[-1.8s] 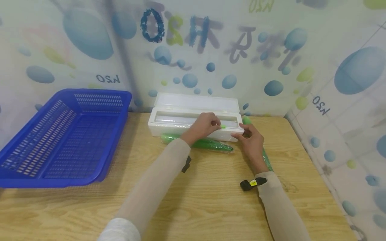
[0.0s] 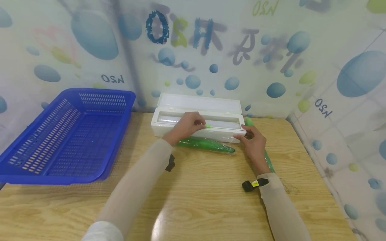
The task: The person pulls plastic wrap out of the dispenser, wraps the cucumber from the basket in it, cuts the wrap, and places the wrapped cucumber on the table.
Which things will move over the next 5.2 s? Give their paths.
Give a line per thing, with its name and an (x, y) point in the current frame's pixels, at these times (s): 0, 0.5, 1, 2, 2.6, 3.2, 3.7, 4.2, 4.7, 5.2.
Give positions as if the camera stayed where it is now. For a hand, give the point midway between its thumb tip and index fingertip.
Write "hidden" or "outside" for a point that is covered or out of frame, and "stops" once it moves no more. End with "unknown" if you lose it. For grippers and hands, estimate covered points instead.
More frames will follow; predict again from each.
small green slide cutter: (208, 126) (204, 125) (202, 125) (192, 124) (187, 124) (181, 123) (177, 122) (173, 122) (166, 121) (162, 121)
left hand: (203, 127) (199, 126) (197, 126) (187, 125) (181, 124) (175, 123) (170, 123) (167, 122) (160, 120) (155, 120)

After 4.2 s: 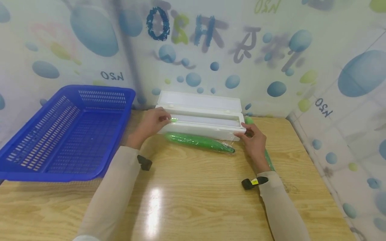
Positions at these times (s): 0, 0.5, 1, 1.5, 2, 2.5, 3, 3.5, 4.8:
plastic-wrapped cucumber: (199, 141) (199, 141) (199, 141) (199, 141) (199, 141) (199, 141) (200, 141) (200, 141) (197, 166)
small green slide cutter: (173, 120) (167, 119) (162, 119) (160, 119) (157, 118) stops
left hand: (167, 120) (160, 119) (155, 118) (154, 116) (150, 116) (149, 130) (167, 139) (168, 135) (162, 162)

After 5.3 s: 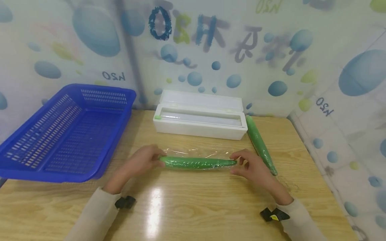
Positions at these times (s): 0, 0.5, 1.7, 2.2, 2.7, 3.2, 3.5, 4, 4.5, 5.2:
left hand: (162, 160) (161, 159) (161, 158) (163, 161) (162, 159) (163, 156) (166, 158) (166, 156) (165, 154) (163, 148)

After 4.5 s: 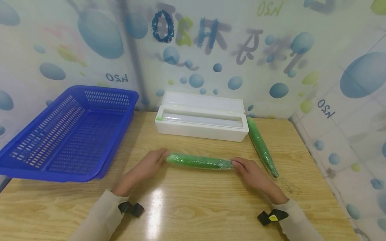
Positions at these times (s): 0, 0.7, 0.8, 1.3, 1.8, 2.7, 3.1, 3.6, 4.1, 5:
left hand: (167, 155) (164, 148) (164, 151) (164, 148) (159, 152) (162, 151) (157, 152) (159, 152) (168, 151) (168, 149)
right hand: (228, 163) (226, 166) (226, 166) (232, 167) (230, 164) (231, 162) (229, 163) (230, 163) (237, 162) (235, 157)

